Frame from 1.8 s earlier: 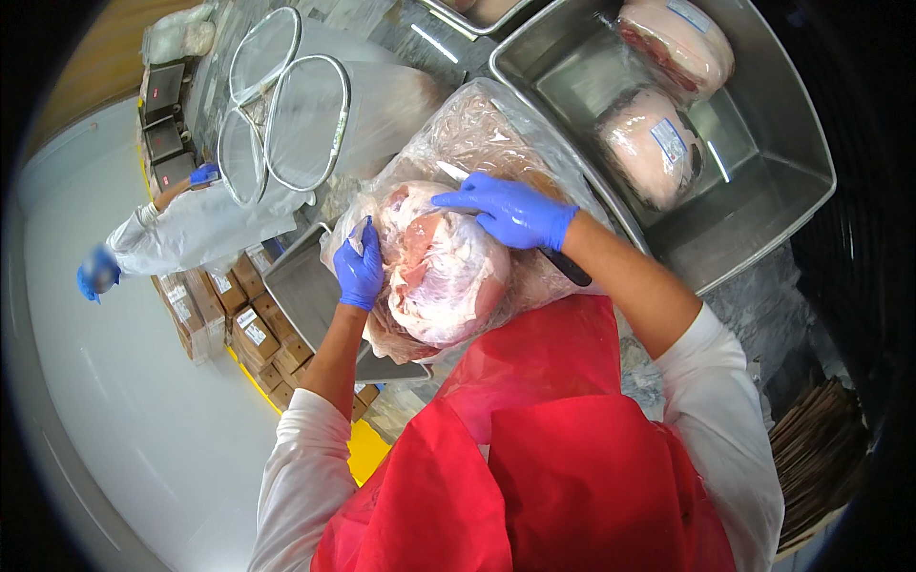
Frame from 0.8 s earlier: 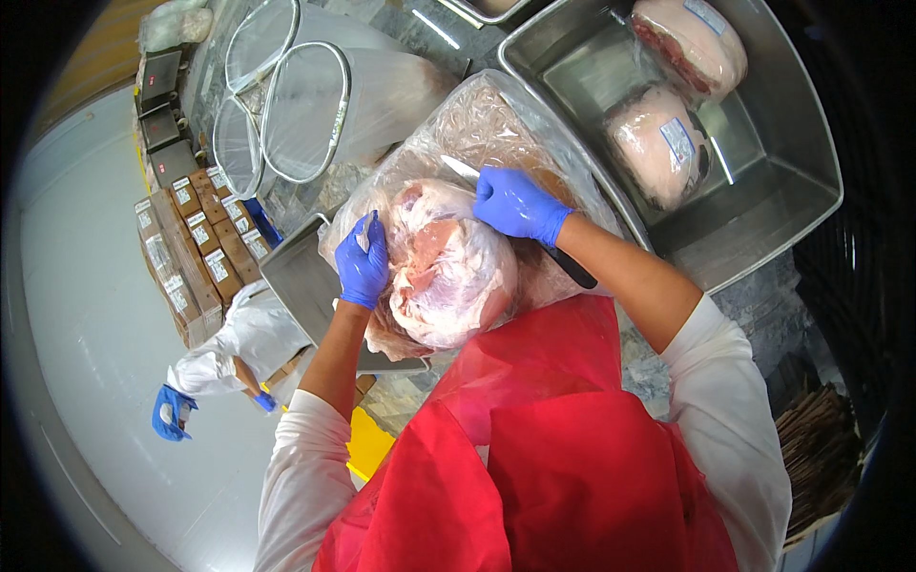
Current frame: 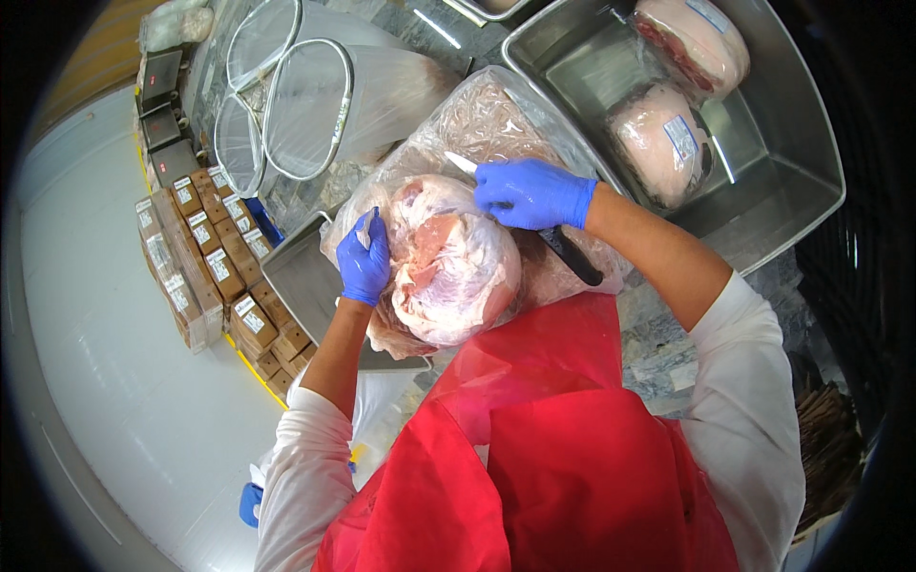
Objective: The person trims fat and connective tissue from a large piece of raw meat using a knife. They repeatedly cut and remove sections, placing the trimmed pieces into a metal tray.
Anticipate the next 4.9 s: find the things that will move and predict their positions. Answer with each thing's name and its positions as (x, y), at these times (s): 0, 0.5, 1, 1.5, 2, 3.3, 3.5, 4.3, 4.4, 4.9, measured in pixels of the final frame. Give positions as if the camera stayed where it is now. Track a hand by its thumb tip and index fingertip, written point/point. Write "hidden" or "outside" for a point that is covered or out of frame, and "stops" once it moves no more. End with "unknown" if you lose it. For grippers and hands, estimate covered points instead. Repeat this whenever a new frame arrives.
black-handled butcher knife: (528, 217) (528, 217) (528, 217) (528, 217) (528, 217) (528, 217) (570, 212) (522, 363) (507, 373) (419, 381)
small white and blue label: (366, 230) (368, 227) (368, 227) (372, 226) (375, 222) (342, 265) (367, 262) (419, 218) (421, 209) (408, 187)
left hand: (378, 219)/(376, 208) (379, 219)/(377, 207) (381, 217)/(380, 205) (382, 216)/(381, 205) (384, 215)/(383, 205) (351, 261)/(344, 246) (376, 261)/(352, 239) (424, 230)/(410, 218) (425, 223)/(414, 212) (413, 204)/(417, 194)
right hand: (493, 213)/(492, 210) (502, 227)/(496, 219) (500, 227)/(501, 223) (503, 226)/(503, 222) (495, 214)/(495, 204) (539, 247)/(542, 217) (579, 252)/(587, 225) (574, 428)/(573, 405) (560, 438)/(553, 414) (467, 445)/(453, 418)

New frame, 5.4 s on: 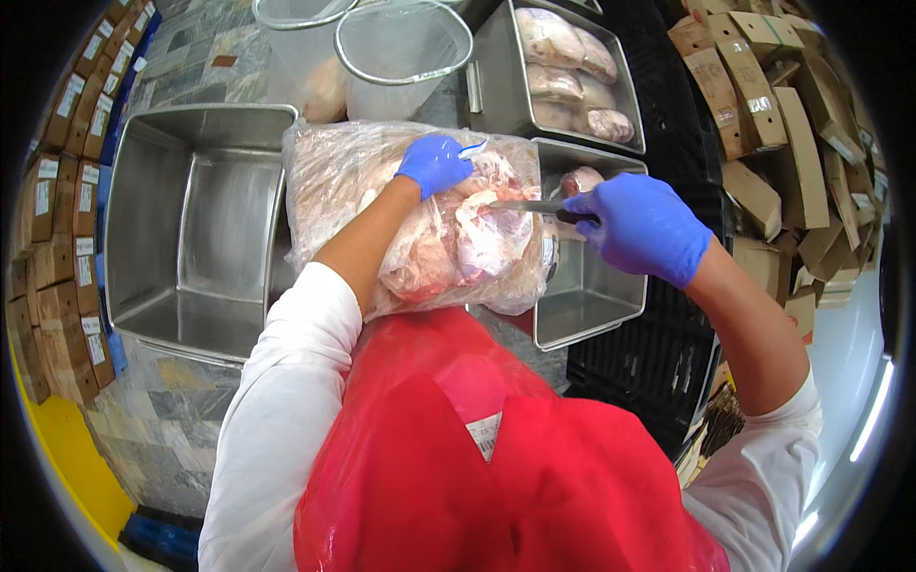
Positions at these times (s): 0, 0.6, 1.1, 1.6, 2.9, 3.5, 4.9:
black-handled butcher knife: (541, 207) (522, 266) (534, 302) (545, 283) (505, 274) (517, 309) (525, 268)
large piece of raw meat: (458, 226) (451, 223) (446, 214) (457, 223) (434, 212) (444, 218) (456, 222)
small white and blue label: (471, 150) (441, 129) (410, 117) (422, 153) (330, 139) (405, 163) (397, 164)
left hand: (469, 165)/(454, 165) (447, 144)/(434, 150) (425, 126)/(412, 131) (415, 168)/(402, 158) (359, 146)/(353, 148) (410, 192)/(408, 167) (395, 177)/(389, 167)
right hand: (591, 230)/(588, 218) (539, 327)/(542, 294) (544, 361)/(553, 331) (576, 346)/(576, 314) (516, 326)/(525, 302) (541, 372)/(548, 339) (567, 315)/(557, 290)

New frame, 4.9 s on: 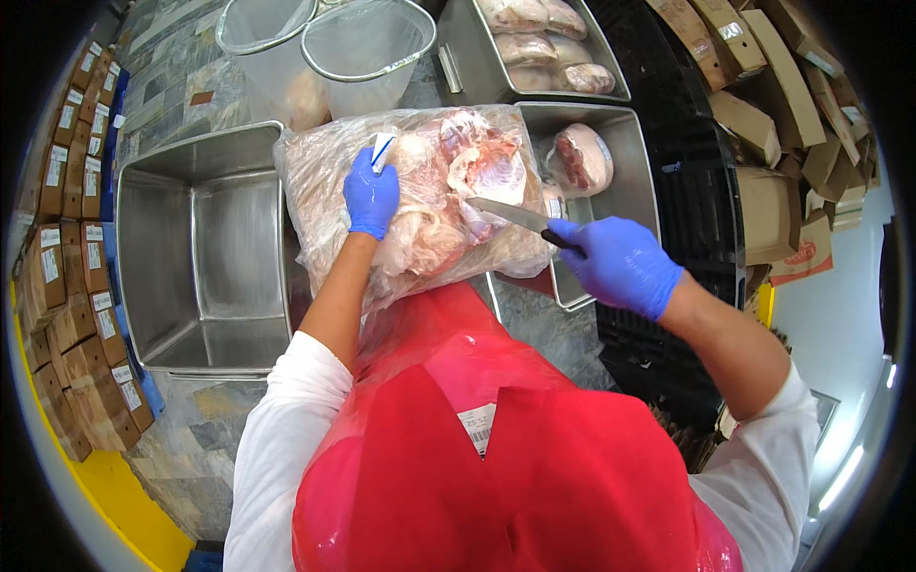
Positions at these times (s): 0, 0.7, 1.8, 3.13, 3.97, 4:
black-handled butcher knife: (522, 219) (490, 251) (517, 227) (496, 190) (519, 138) (517, 139)
small white and blue label: (382, 150) (366, 160) (359, 136) (363, 148) (385, 133) (380, 132)
left hand: (382, 162)/(375, 154) (371, 174)/(367, 171) (375, 157)/(374, 150) (366, 163)/(359, 156) (379, 152)/(374, 142) (376, 154)/(372, 143)
right hand: (573, 257)/(559, 235) (495, 304)/(510, 276) (548, 285)/(552, 249) (503, 251)/(514, 221) (577, 147)/(559, 127) (581, 157)/(564, 137)

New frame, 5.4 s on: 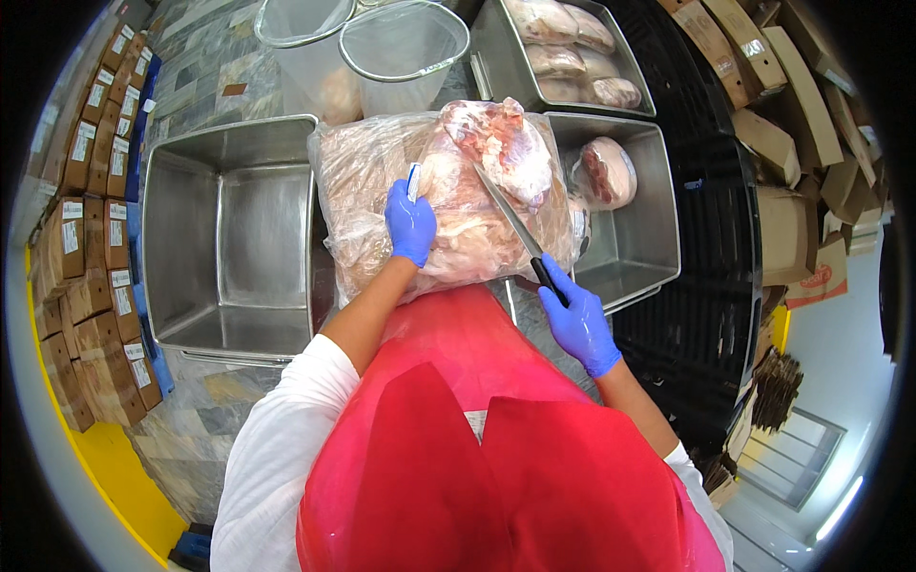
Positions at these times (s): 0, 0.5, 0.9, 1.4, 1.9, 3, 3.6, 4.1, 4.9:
black-handled butcher knife: (521, 230) (514, 228) (503, 222) (505, 204) (519, 143) (509, 206) (508, 160) (581, 249) (568, 244)
small white and blue label: (414, 182) (422, 185) (425, 190) (443, 201) (442, 201) (453, 207) (426, 193) (445, 201) (513, 232)
left hand: (414, 198)/(412, 181) (426, 202)/(422, 191) (432, 205)/(429, 186) (444, 220)/(440, 203) (446, 220)/(443, 202) (452, 227)/(448, 211) (427, 212)/(431, 186) (429, 207)/(441, 186) (503, 239)/(505, 219)
right hand: (544, 292)/(547, 256) (530, 285)/(537, 250) (514, 282)/(526, 249) (536, 266)/(530, 232) (568, 144)/(559, 136) (548, 269)/(538, 235) (562, 160)/(565, 149) (602, 304)/(606, 279) (588, 304)/(591, 276)

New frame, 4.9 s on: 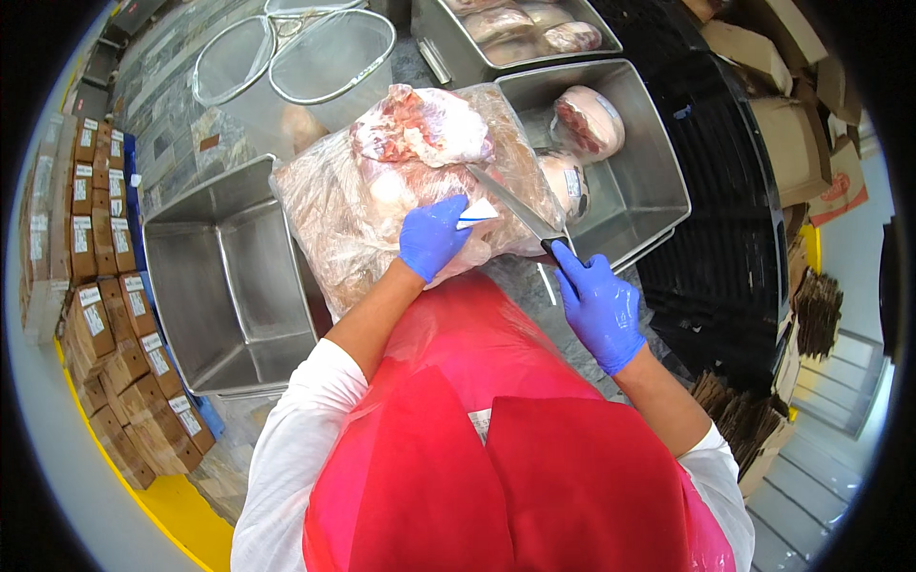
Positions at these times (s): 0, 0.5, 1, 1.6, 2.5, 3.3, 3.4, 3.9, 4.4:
black-handled butcher knife: (525, 216) (533, 113) (544, 207) (500, 198) (479, 139) (528, 169) (521, 167) (503, 215) (511, 196)
small white and blue label: (477, 214) (497, 221) (464, 212) (471, 216) (443, 225) (452, 234) (450, 238) (448, 230) (451, 223)
left hand: (469, 224)/(465, 204) (482, 228)/(477, 218) (456, 223)/(447, 190) (458, 222)/(453, 187) (438, 232)/(436, 200) (438, 236)/(448, 201) (439, 240)/(450, 204) (441, 230)/(451, 201) (446, 227)/(451, 192)
right hand: (563, 276)/(559, 245) (550, 119)/(542, 106) (593, 259)/(587, 230) (545, 247)/(535, 219) (526, 148)/(515, 131) (580, 195)/(571, 179) (572, 195)/(563, 177) (529, 276)/(532, 248) (552, 249)/(547, 218)

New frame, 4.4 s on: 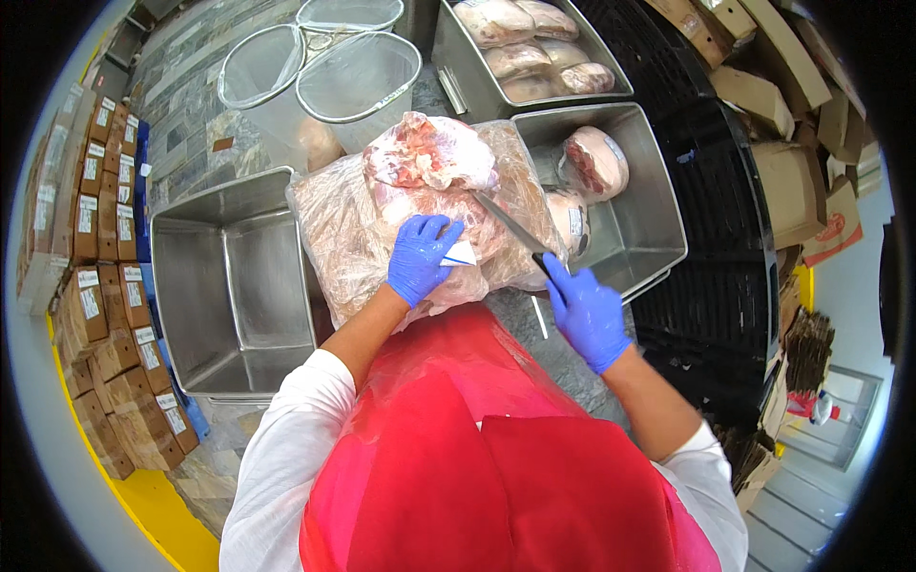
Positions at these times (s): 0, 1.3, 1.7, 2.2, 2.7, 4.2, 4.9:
black-handled butcher knife: (518, 233) (550, 237) (551, 233) (529, 213) (539, 244) (514, 149) (557, 255)
small white and blue label: (458, 255) (372, 196) (391, 178) (398, 173) (406, 178) (450, 256) (448, 258)
left hand: (453, 257)/(460, 225) (379, 203)/(359, 180) (392, 192)/(367, 160) (398, 185)/(375, 152) (403, 188)/(382, 153) (439, 251)/(450, 219) (438, 263)/(451, 223)
right hand: (554, 285)/(550, 256) (586, 284)/(582, 260) (597, 281)/(592, 254) (575, 250)/(575, 234) (576, 295)/(572, 266) (543, 115)/(539, 102) (577, 289)/(578, 276)

